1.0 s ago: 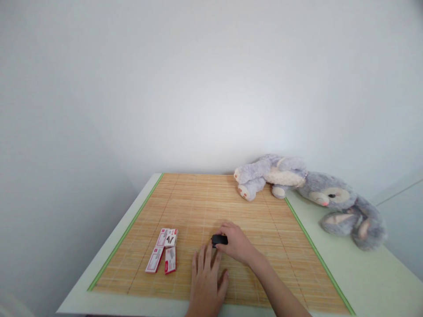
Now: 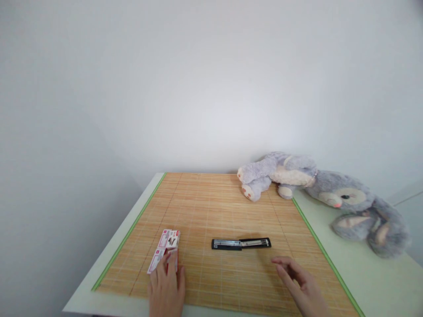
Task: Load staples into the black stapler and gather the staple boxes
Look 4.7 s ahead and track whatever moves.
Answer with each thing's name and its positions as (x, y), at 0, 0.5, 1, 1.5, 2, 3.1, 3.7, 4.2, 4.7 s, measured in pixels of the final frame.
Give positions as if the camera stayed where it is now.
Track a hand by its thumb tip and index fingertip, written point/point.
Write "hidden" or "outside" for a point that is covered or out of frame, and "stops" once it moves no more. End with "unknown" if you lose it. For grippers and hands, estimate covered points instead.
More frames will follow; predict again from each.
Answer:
red and white staple box: (172, 257) (229, 275) (230, 271) (231, 269) (219, 271) (216, 270) (227, 268) (231, 272) (231, 277)
left hand: (178, 268)/(176, 252) (217, 288)/(231, 267) (217, 282)/(219, 268) (199, 258)/(199, 248) (218, 279)/(220, 265) (218, 279)/(218, 266) (219, 279)/(220, 263) (230, 284)/(230, 266) (218, 252)/(219, 239)
right hand: (277, 268)/(273, 264) (240, 273)/(236, 282) (243, 282)/(236, 265) (247, 284)/(243, 257) (225, 270)/(223, 273) (222, 268)/(222, 272) (241, 271)/(240, 271) (240, 280)/(235, 272) (230, 269)/(225, 266)

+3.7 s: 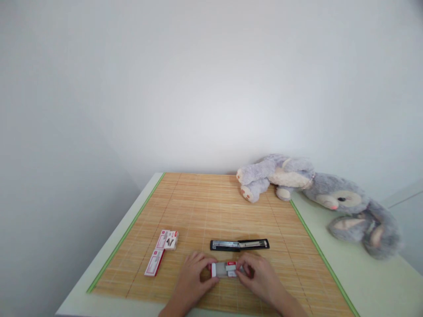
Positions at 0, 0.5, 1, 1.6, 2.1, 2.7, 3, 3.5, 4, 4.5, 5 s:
black stapler: (238, 245) (238, 245) (238, 245) (239, 257) (240, 256) (239, 258) (244, 256) (230, 255) (228, 253) (238, 242) (237, 259)
red and white staple box: (226, 269) (231, 273) (231, 278) (231, 278) (231, 278) (231, 278) (231, 278) (231, 278) (231, 278) (223, 267) (214, 267)
left hand: (217, 280)/(219, 264) (228, 286)/(229, 268) (217, 253)/(218, 240) (223, 265)/(223, 253) (224, 265)/(223, 252) (222, 266)/(222, 252) (221, 265)/(221, 253) (223, 266)/(223, 253) (214, 256)/(212, 242) (223, 276)/(230, 260) (214, 285)/(221, 255)
right hand: (240, 272)/(239, 272) (239, 281)/(234, 273) (229, 271)/(224, 267) (231, 257)/(227, 257) (232, 259)/(228, 255) (234, 267)/(230, 258) (275, 263)/(266, 252) (234, 259)/(233, 251) (230, 260)/(227, 253) (239, 246)/(237, 239) (243, 285)/(236, 254)

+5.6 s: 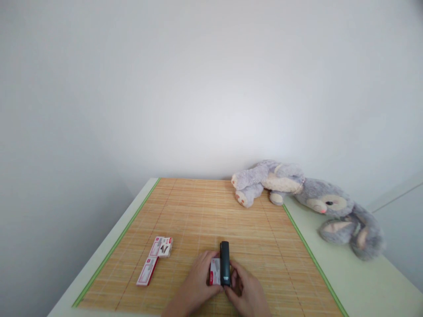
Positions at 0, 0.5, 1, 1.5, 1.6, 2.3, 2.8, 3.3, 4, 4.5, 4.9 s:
pink-bordered white staple box: (156, 247) (156, 247) (152, 243) (212, 269) (213, 272) (216, 271) (216, 271) hidden hidden hidden hidden
pink-bordered white staple box: (147, 270) (147, 270) (147, 270) (147, 270) (147, 270) (147, 270) (154, 275) (183, 273) (215, 270) stops
small white staple box with stapler picture: (165, 247) (165, 247) (165, 247) (165, 247) (165, 247) (165, 247) (165, 247) (165, 247) (171, 241) (206, 242) (214, 247)
left hand: (217, 288)/(221, 255) (186, 262)/(187, 237) (157, 247)/(157, 231) (216, 285)/(217, 259) (216, 290)/(218, 260) (203, 294)/(203, 246) (151, 288)/(159, 262) unknown
right hand: (229, 288)/(226, 264) (232, 291)/(236, 258) (233, 288)/(236, 257) (232, 294)/(229, 259) (232, 295)/(229, 258) (229, 295)/(226, 256) (231, 295)/(228, 257) (232, 296)/(226, 255) (226, 295)/(227, 251) (223, 291)/(226, 248) (222, 290)/(223, 251)

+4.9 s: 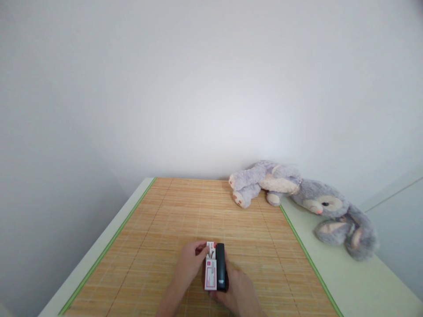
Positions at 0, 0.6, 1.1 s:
black stapler: (221, 266) (227, 263) (279, 254)
pink-bordered white staple box: (211, 275) (217, 266) (272, 256)
small white staple box with stapler picture: (211, 250) (216, 248) (266, 241)
left hand: (211, 246)/(212, 244) (221, 262)/(213, 245) (276, 258)/(260, 238)
right hand: (218, 294)/(219, 254) (227, 285)/(224, 255) (284, 277)/(275, 258)

